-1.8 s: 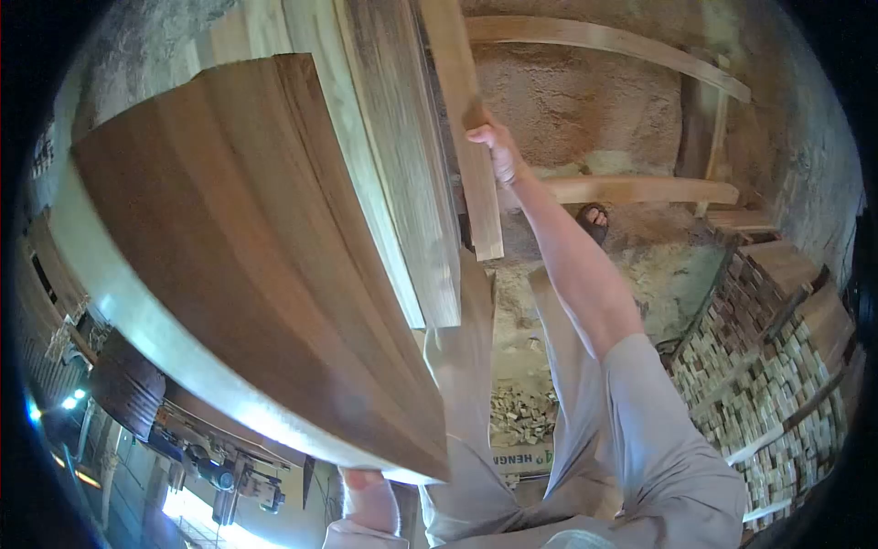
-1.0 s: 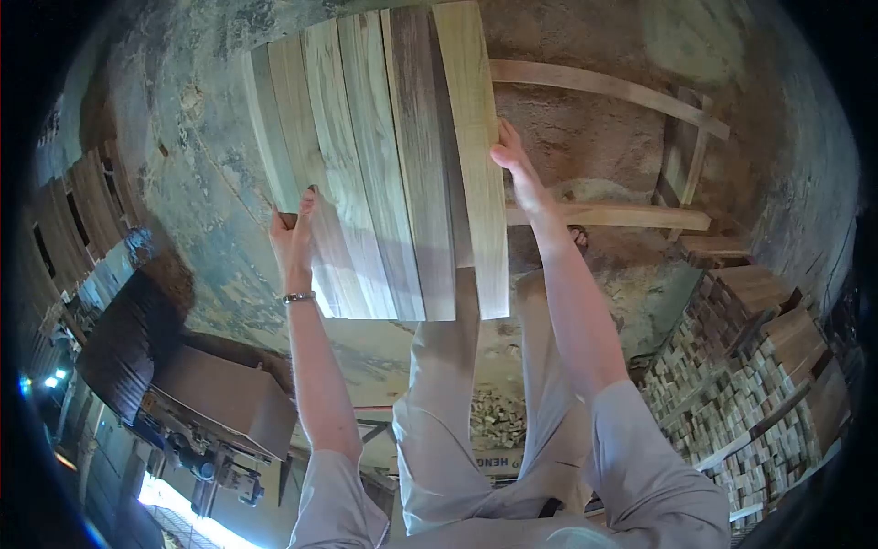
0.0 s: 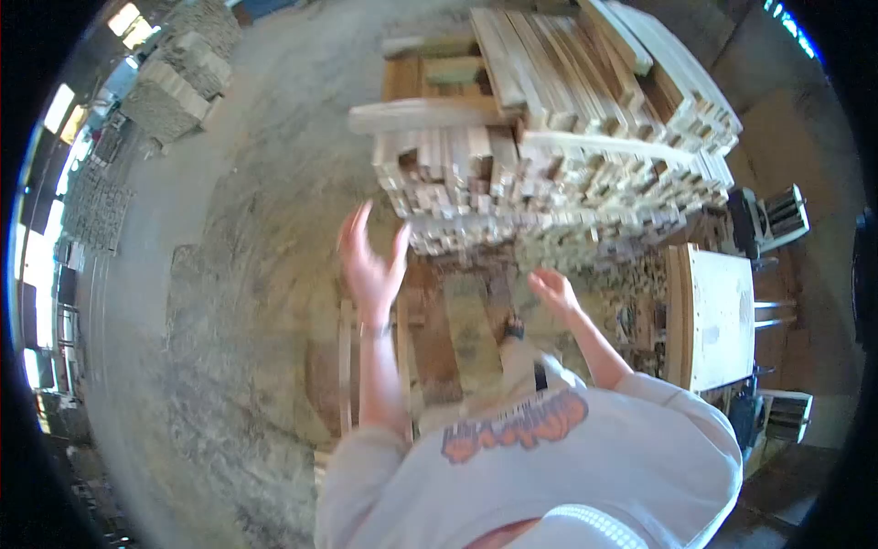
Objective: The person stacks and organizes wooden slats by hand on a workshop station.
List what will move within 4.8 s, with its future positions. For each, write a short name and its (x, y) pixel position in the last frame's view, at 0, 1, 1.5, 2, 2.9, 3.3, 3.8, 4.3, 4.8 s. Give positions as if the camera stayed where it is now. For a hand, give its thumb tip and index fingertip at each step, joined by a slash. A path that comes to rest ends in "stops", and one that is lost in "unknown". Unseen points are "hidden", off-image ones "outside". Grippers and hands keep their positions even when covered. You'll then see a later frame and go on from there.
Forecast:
bundle of pale wooden slats: (519, 66) (498, 60) (465, 113) (495, 84) (757, 320) (729, 329) stops
bundle of brown wooden slats: (565, 71) (596, 53) (586, 65) (632, 152) (722, 362) (715, 326) (710, 320) (701, 319) (702, 318)
left hand: (408, 229)/(370, 206) (519, 84)/(470, 50) (489, 110)/(446, 65) (456, 167)/(445, 146) (768, 323)/(771, 312) (727, 327)/(747, 337) (707, 256)/(701, 253) (697, 240)/(691, 245) (709, 246)/(699, 245)
right hand: (533, 278)/(534, 273) (577, 117)/(596, 96) (555, 94)/(588, 72) (620, 184)/(637, 151) (711, 350)/(730, 335) (723, 365)/(730, 382) (703, 399)/(694, 402) (695, 400)/(688, 399) (712, 391)/(701, 392)

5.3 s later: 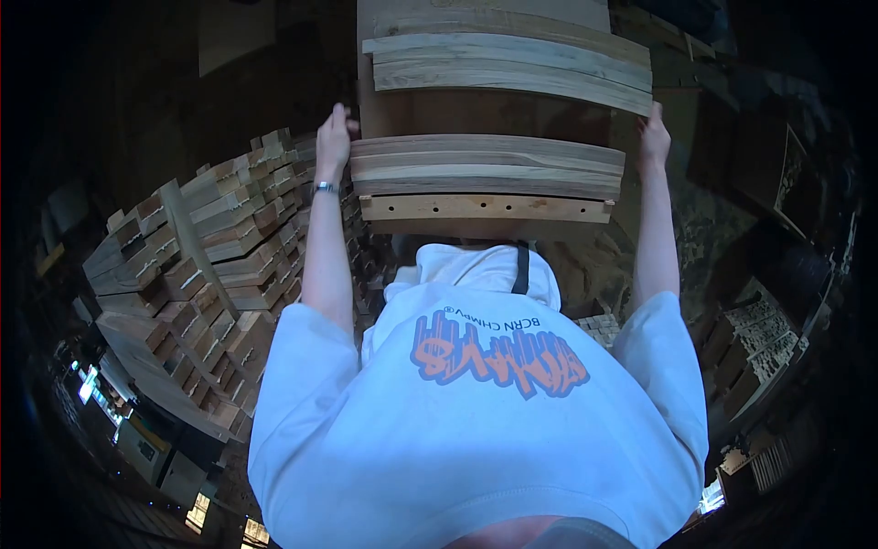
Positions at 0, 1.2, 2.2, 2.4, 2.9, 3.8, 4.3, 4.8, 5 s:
bundle of pale wooden slats: (510, 58) (484, 102) (485, 94) (484, 91) (485, 94) (485, 86) outside outside outside
bundle of brown wooden slats: (488, 165) (488, 165) (488, 165) (488, 165) (488, 165) (487, 157) (482, 5) outside outside
sliding saw table with wooden fence: (487, 107) (487, 107) (487, 107) (487, 107) (487, 107) (483, 75) outside outside outside
left hand: (338, 105)/(350, 112) (341, 99)/(347, 99) (345, 63)/(344, 57) (344, 55)/(341, 45) (345, 81)/(346, 79) (503, 60)/(490, 37) outside outside outside
right hand: (661, 108)/(644, 107) (619, 110)/(619, 107) (618, 83)/(614, 73) (620, 70)/(623, 61) (619, 80)/(611, 84) (467, 167)/(487, 142) outside outside outside

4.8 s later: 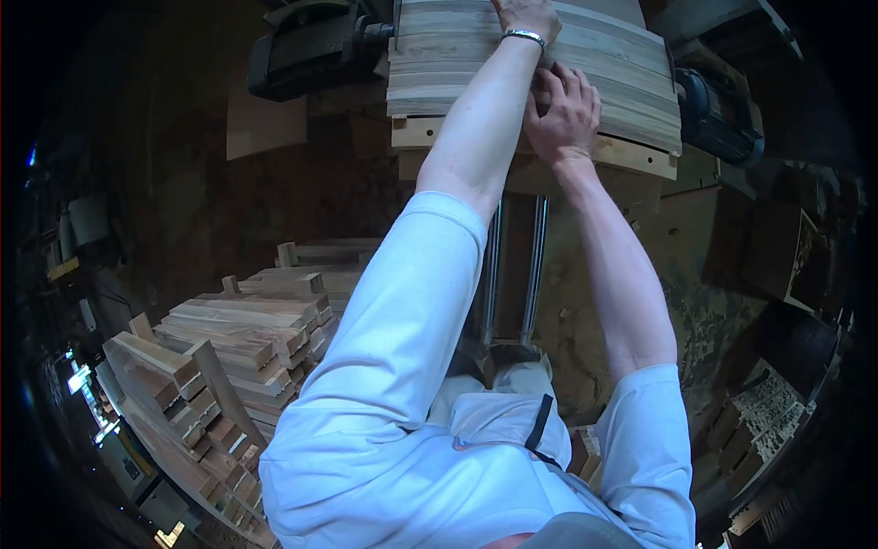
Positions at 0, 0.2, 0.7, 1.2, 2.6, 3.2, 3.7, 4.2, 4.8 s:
bundle of pale wooden slats: (530, 30) (527, 14) outside (548, 109) (526, 500) (535, 539) (553, 479) (557, 460) (546, 522)
bundle of brown wooden slats: (535, 93) (534, 69) (536, 25) (549, 186) (600, 448) outside (520, 509) (542, 484) (532, 522)
sliding saw table with wooden fence: (532, 48) (531, 31) outside (540, 99) (495, 299) stops
left hand: (545, 11)/(537, 0) outside outside (548, 81)/(541, 58) (532, 520)/(508, 453) (542, 534)/(526, 529) (543, 478)/(561, 475) (546, 453)/(555, 462) (532, 513)/(527, 517)
right hand: (522, 92)/(544, 72) (522, 68)/(543, 49) (517, 29)/(542, 8) (518, 184)/(546, 154) (549, 370)/(534, 329) (499, 516)/(477, 493) (514, 482)/(501, 477) (539, 454)/(519, 458) (516, 495)/(505, 488)

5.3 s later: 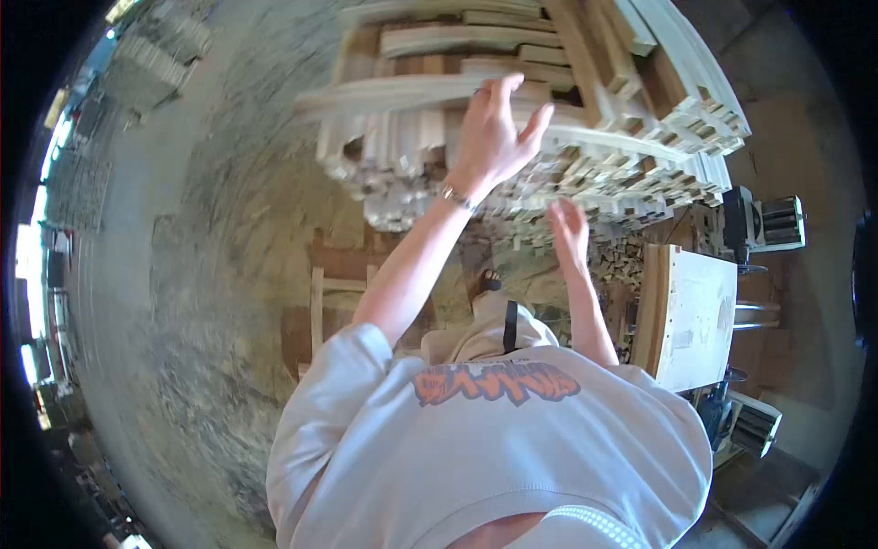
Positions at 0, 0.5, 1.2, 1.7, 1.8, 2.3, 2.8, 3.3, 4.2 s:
bundle of pale wooden slats: (631, 25) (631, 25) (602, 1) (503, 3) (526, 7) (477, 27) (418, 57) (438, 26) (760, 325)
bundle of brown wooden slats: (593, 58) (618, 68) (654, 43) (654, 43) (627, 35) (568, 44) (561, 73) (628, 137) (704, 358)
left hand: (548, 113)/(517, 80) (630, 80)/(604, 80) (606, 12)/outside (487, 35)/(458, 8) (564, 16)/outside (471, 47)/(465, 11) (430, 75)/(399, 24) (434, 50)/(415, 18) (749, 320)/(773, 310)
right hand: (554, 205)/(557, 202) (636, 112)/(648, 153) (696, 84)/(709, 71) (612, 83)/(629, 51) (573, 95)/(605, 65) (547, 41)/(593, 41) (529, 67)/(590, 45) (639, 148)/(630, 137) (688, 345)/(713, 331)

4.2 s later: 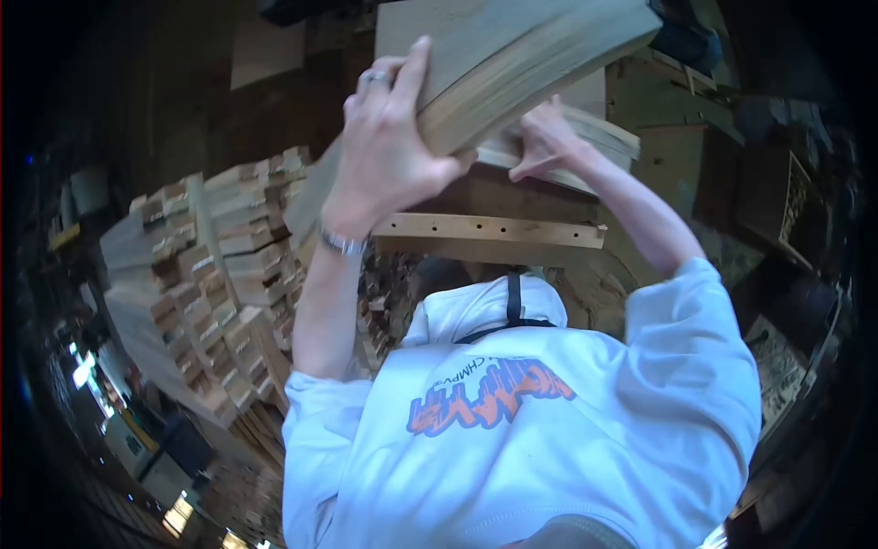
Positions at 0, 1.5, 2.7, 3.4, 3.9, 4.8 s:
bundle of pale wooden slats: (473, 103) (501, 95) (501, 95) (495, 99) (492, 125) (493, 118)
bundle of brown wooden slats: (549, 148) (484, 194) stops
left hand: (460, 150)/(426, 41) (358, 202)/(366, 197) (363, 141)/(362, 138) (365, 95)/(367, 94) (360, 113)/(374, 111) (359, 109)/(365, 109)
right hand: (522, 171)/(502, 98) (615, 206)/(604, 200) (610, 156)/(616, 154) (614, 127)/(609, 136) (611, 148)/(607, 155) (609, 116)/(606, 114)

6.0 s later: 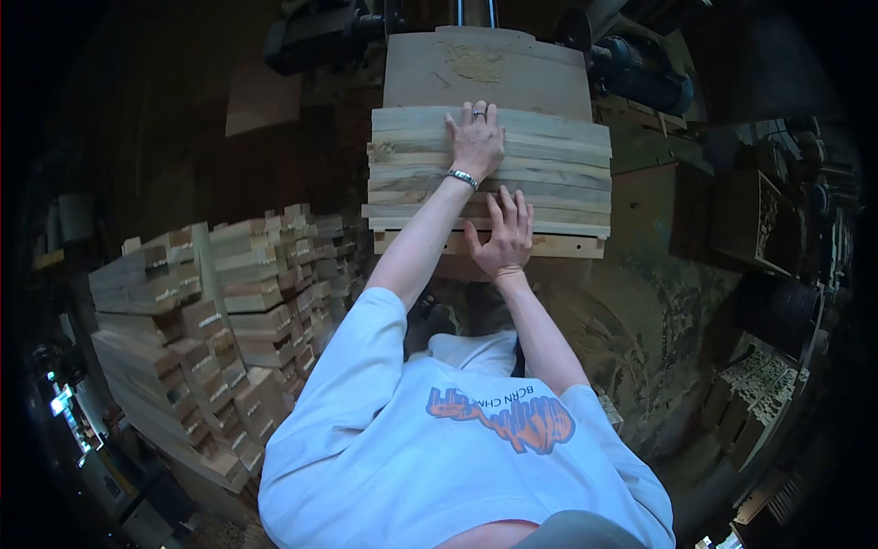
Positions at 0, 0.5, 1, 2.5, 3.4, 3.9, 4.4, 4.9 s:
sliding saw table with wooden fence: (487, 137) (483, 44) (482, 20) (503, 176) (503, 176) (503, 176) hidden hidden
bundle of pale wooden slats: (490, 140) (485, 40) (484, 11) (486, 177) (514, 165) (484, 443) (521, 510) (542, 449)
bundle of brown wooden slats: (488, 203) (485, 78) (480, 39) (492, 248) (528, 242) (554, 271) (458, 508) (501, 467)
left hand: (501, 128)/(491, 109) (490, 16)/(484, 8) outside (513, 200)/(509, 154) (539, 187)/(519, 115) (524, 514)/(454, 479) (546, 529)/(526, 530) (536, 466)/(554, 466)
right hand: (470, 223)/(491, 195) (468, 79)/(487, 59) (468, 44)/(485, 22) (584, 176)/(604, 185) (507, 267)/(508, 212) (524, 283)/(491, 249) (468, 517)/(464, 502) (507, 472)/(494, 467)

